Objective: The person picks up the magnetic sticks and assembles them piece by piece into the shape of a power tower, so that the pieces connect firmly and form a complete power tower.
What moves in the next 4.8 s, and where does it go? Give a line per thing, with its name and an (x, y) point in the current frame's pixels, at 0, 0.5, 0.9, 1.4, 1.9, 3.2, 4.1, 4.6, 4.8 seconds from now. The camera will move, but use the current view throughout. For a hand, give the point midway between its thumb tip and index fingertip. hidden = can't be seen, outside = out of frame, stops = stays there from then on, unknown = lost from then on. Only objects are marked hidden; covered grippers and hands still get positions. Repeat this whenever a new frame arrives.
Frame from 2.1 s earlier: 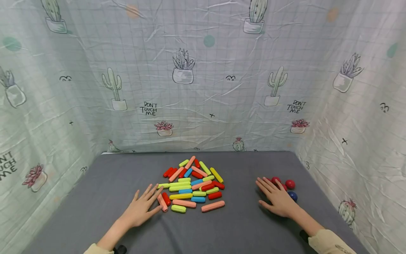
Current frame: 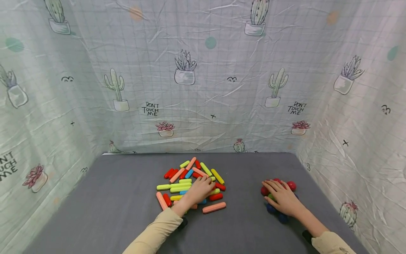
short red magnetic stick: hidden hidden hidden hidden (230, 191) (239, 198) (239, 198) (236, 196) (237, 195)
red magnetic ball: (265, 190) (265, 190) (265, 190) (264, 191) (261, 192) (245, 195) (246, 200) stops
left hand: (213, 190) (211, 188) (215, 187) (220, 185) (228, 193) (236, 201) (237, 197) (218, 187) (217, 188)
right hand: (263, 191) (262, 192) (263, 192) (263, 190) (259, 192) (243, 197) (245, 200) (245, 204) (243, 203)

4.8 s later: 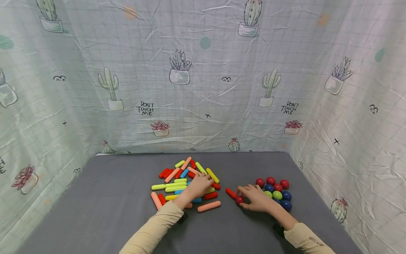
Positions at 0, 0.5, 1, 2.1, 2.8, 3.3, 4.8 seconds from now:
short red magnetic stick: (231, 193) (233, 191) (235, 190) (238, 191) (239, 191) (243, 193) (234, 195)
short red magnetic stick: (211, 195) (215, 196) (218, 196) (234, 199) hidden hidden (239, 210)
red magnetic ball: (259, 183) (259, 183) (259, 183) (259, 183) (259, 183) (260, 180) (239, 185)
left hand: (212, 186) (214, 197) (217, 195) (232, 198) (238, 202) (242, 203) (231, 209)
right hand: (237, 201) (236, 201) (236, 200) (240, 202) (242, 201) (256, 185) (237, 188)

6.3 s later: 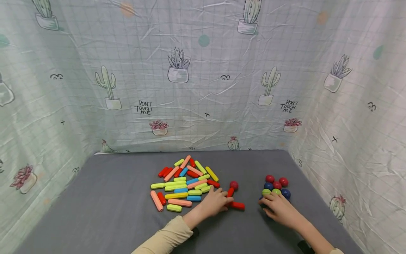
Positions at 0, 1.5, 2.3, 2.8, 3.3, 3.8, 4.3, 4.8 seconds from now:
short red magnetic stick: (214, 183) (214, 183) (217, 184) (217, 186) (222, 181) (235, 180) (237, 185) (239, 188)
red magnetic ball: (234, 186) (232, 187) (224, 188) stops
dark blue magnetic ball: hidden (248, 208) (250, 195) (249, 195) (250, 195) (249, 193) (248, 192) (246, 191)
left hand: (230, 207) (228, 209) (215, 185) (216, 185) (219, 180) (235, 184) (236, 187) (237, 190)
right hand: (260, 209) (245, 211) (249, 196) stops

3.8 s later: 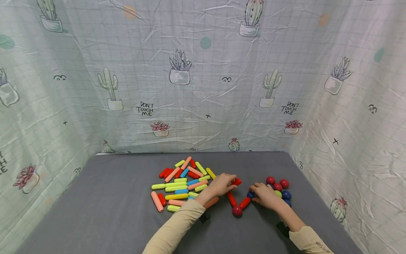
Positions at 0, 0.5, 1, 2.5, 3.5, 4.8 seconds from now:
short red magnetic stick: (237, 181) (238, 186) (240, 189) (233, 193) stops
short lime green magnetic stick: (207, 190) (207, 190) (207, 190) hidden (218, 184) (246, 185)
left hand: (236, 185) (237, 189) (239, 191) (209, 195) (219, 187) (244, 185)

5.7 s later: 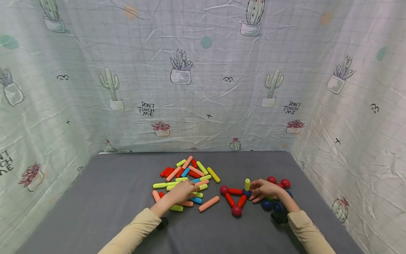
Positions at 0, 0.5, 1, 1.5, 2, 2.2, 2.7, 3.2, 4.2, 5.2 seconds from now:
short lime green magnetic stick: (197, 194) (198, 195) (207, 188) (217, 180) (225, 182) (223, 182) stops
short lime green magnetic stick: (202, 187) (202, 187) (202, 187) (202, 187) (202, 187) (202, 187) (202, 187) (202, 187) (205, 187) (223, 200)
left hand: (197, 194) (198, 199) (204, 188) (218, 183) (225, 182) (223, 183) (223, 185) (205, 181) (202, 191) (223, 202)

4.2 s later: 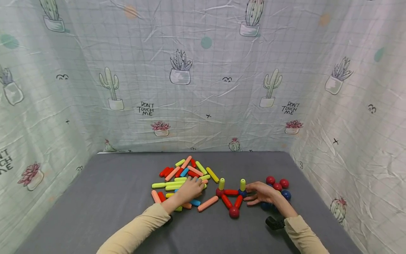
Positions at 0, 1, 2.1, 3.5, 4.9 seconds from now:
short lime green magnetic stick: (204, 186) (222, 199) (235, 204) stops
red magnetic ball: (270, 181) (270, 181) (270, 181) (269, 179) (227, 177)
left hand: (201, 190) (222, 202) (236, 207) (230, 206) (215, 200)
right hand: (243, 188) (243, 188) (249, 182) (265, 179) (223, 179)

